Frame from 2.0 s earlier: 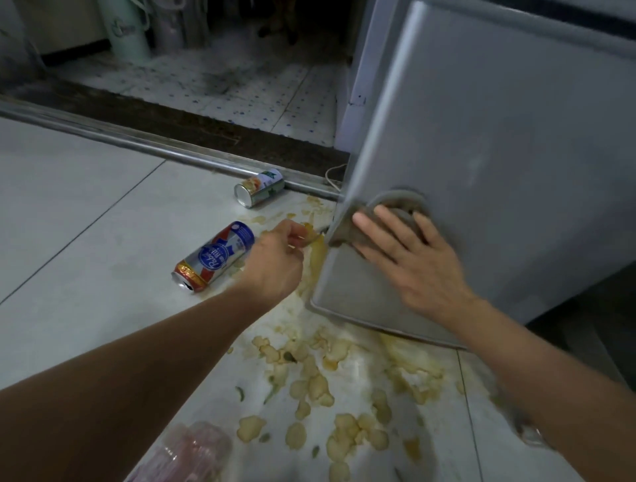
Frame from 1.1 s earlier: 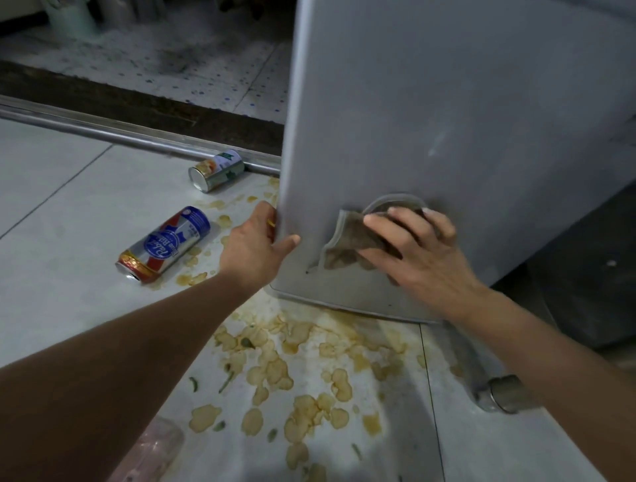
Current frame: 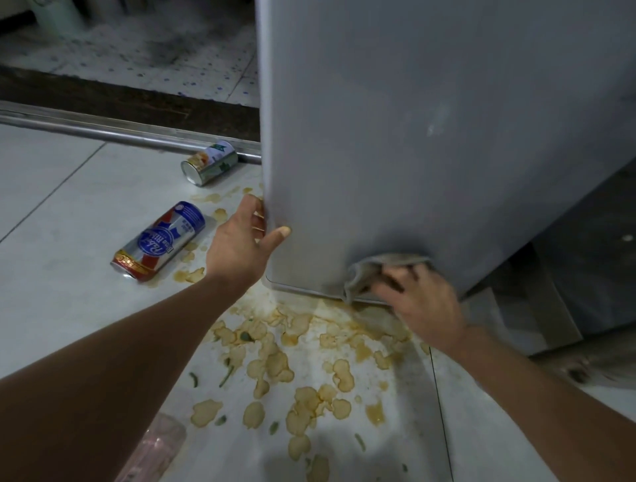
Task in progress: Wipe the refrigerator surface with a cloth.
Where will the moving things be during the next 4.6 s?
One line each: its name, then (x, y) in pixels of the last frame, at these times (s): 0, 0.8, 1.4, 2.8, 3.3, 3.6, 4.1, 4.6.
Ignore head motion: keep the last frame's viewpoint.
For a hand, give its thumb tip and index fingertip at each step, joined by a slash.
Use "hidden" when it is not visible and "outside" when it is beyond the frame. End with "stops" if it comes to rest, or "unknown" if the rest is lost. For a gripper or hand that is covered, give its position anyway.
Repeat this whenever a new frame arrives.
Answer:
gray-brown cleaning cloth: (382, 275) (437, 292) (557, 196) (438, 308) (360, 298) (306, 290) (246, 294) (421, 326)
left hand: (288, 224)/(269, 214) (288, 226)/(269, 214) (288, 224)/(267, 213) (287, 228)/(268, 219) (277, 229)/(270, 219) (270, 227)/(264, 222) (241, 231)/(258, 208) (363, 253)/(375, 227)
right hand: (389, 282)/(375, 278) (435, 310)/(427, 300) (555, 223)/(557, 197) (425, 308)/(436, 310) (340, 293)/(353, 296) (288, 282)/(314, 283) (246, 295)/(252, 285) (414, 328)/(433, 315)

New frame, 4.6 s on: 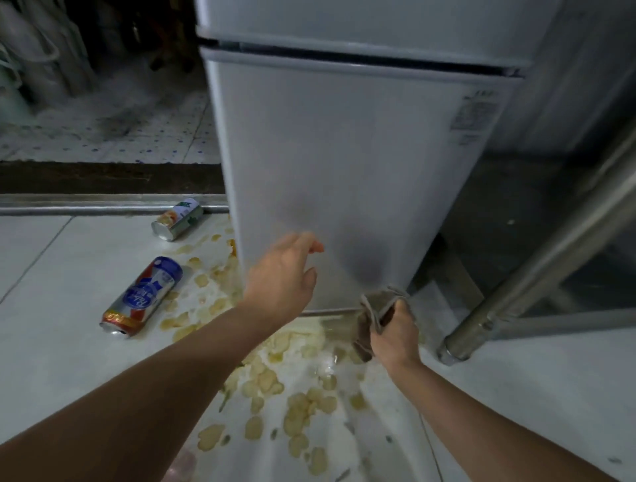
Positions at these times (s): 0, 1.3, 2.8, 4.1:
gray-brown cleaning cloth: (376, 316) (417, 262) (526, 73) outside
left hand: (315, 265)/(321, 245) (393, 225)/(422, 208) outside outside
right hand: (370, 318)/(383, 305) (417, 261)/(421, 239) (525, 72)/(527, 32) outside

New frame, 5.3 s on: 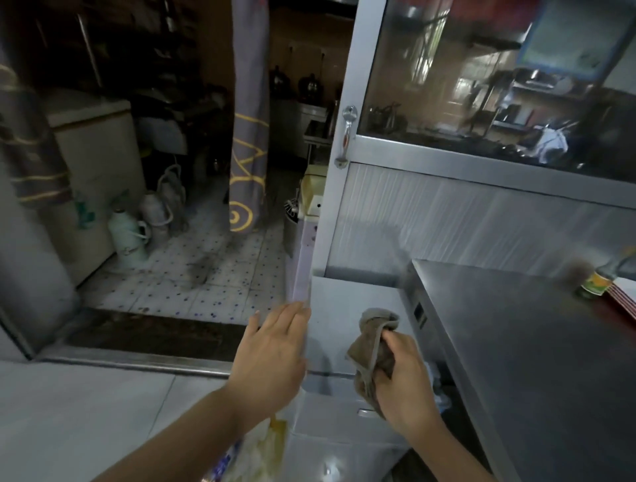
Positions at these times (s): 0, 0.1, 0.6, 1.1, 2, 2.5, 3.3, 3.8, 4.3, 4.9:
gray-brown cleaning cloth: (373, 353) (368, 348) (351, 342) (259, 293) (246, 256) (270, 256) (298, 325) (324, 360) (320, 331) (318, 319)
left hand: (310, 353)/(311, 301) (293, 347)/(298, 292) (254, 358)/(257, 296) (198, 298)/(211, 257) (245, 241)/(247, 241) (291, 241)/(299, 238) (288, 289)/(309, 285) (298, 285)/(313, 284) (301, 281)/(312, 284) (302, 287)/(316, 285)
right hand: (369, 356)/(369, 342) (371, 359)/(371, 325) (354, 348)/(352, 312) (267, 295)/(270, 269) (268, 270)/(274, 261) (279, 249)/(295, 243) (294, 328)/(287, 328) (310, 358)/(336, 352) (303, 335)/(327, 325) (311, 312)/(328, 311)

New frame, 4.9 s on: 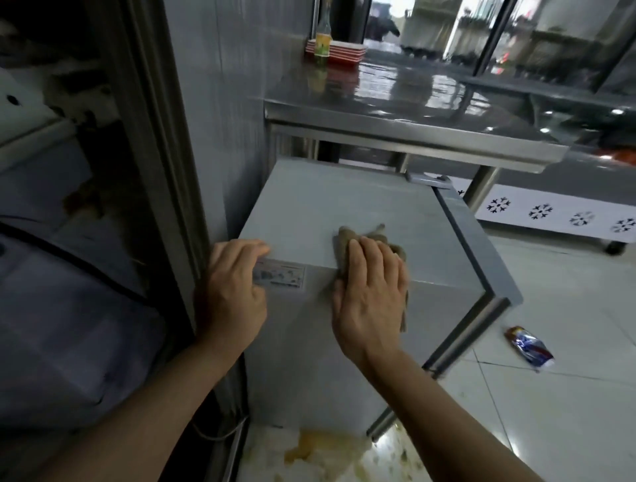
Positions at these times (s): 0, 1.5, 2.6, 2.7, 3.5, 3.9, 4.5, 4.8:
gray-brown cleaning cloth: (370, 260) (269, 288) (393, 285) (386, 319) (435, 343) (505, 295) (453, 344) (502, 309)
left hand: (241, 292)/(263, 253) (204, 323)/(202, 289) (327, 290)/(331, 255) (332, 290)/(335, 255) (392, 299)/(393, 264) (386, 296)/(394, 264) (383, 298)/(394, 264) (375, 344)/(411, 316)
right hand: (339, 278)/(355, 240) (255, 328)/(237, 301) (382, 307)/(386, 277) (373, 343)/(377, 318) (426, 356)/(433, 334) (496, 301)/(513, 275) (422, 358)/(445, 340) (472, 316)/(500, 293)

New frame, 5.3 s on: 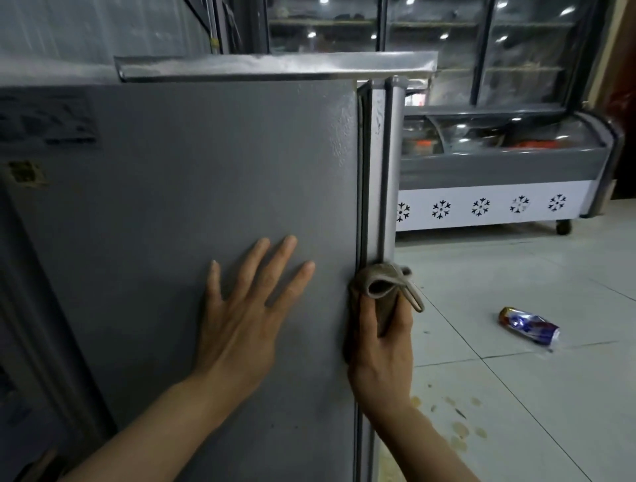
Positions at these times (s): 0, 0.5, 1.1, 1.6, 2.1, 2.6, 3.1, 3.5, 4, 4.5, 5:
gray-brown cleaning cloth: (379, 300) (363, 228) (284, 175) (222, 227) (160, 287) (127, 326) (96, 325) (144, 389) (212, 381) (264, 304) (313, 292)
left hand: (256, 322)/(303, 257) (239, 308)/(260, 248) (162, 341)/(148, 266) (121, 351)/(104, 277) (114, 358)/(93, 279) (79, 368)/(11, 312) (46, 408)/(7, 354) (57, 424)/(29, 365) (147, 401)/(90, 347) (172, 391)/(85, 351) (180, 389)/(93, 346)
right hand: (361, 322)/(369, 275) (346, 265)/(340, 220) (273, 216)/(262, 164) (229, 269)/(197, 225) (184, 320)/(140, 287) (147, 357)/(108, 332) (92, 364)/(71, 342) (164, 424)/(118, 414) (224, 413)/(194, 386) (269, 341)/(246, 307) (333, 316)/(309, 288)

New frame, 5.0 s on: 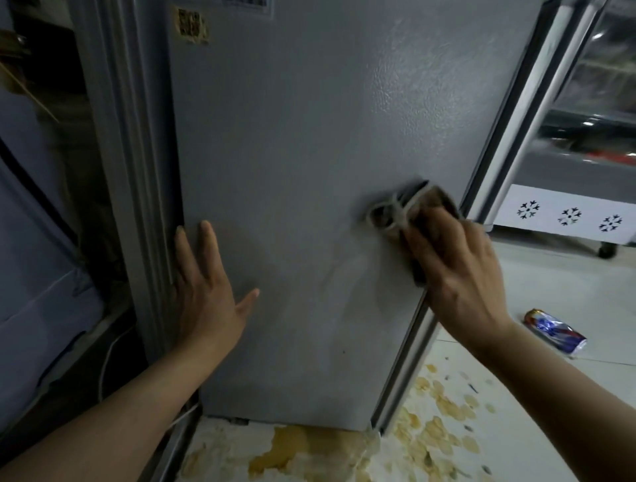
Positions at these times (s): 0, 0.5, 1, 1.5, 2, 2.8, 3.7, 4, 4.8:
gray-brown cleaning cloth: (412, 219) (376, 346) (364, 358) (337, 310) (305, 263) (249, 348) (231, 383) (231, 347) (308, 317)
left hand: (256, 284)/(197, 221) (251, 285)/(201, 223) (253, 309)/(204, 252) (253, 309)/(205, 253) (235, 325)/(188, 270) (196, 349)/(192, 297) (165, 382)/(166, 342) (184, 381)/(183, 338) (233, 376)/(189, 326)
right hand: (425, 246)/(411, 214) (391, 369)/(374, 347) (384, 385)/(357, 356) (345, 341)/(327, 311) (320, 297)/(301, 267) (250, 370)/(224, 356) (225, 417)/(195, 399) (247, 360)/(221, 346) (322, 337)/(303, 318)

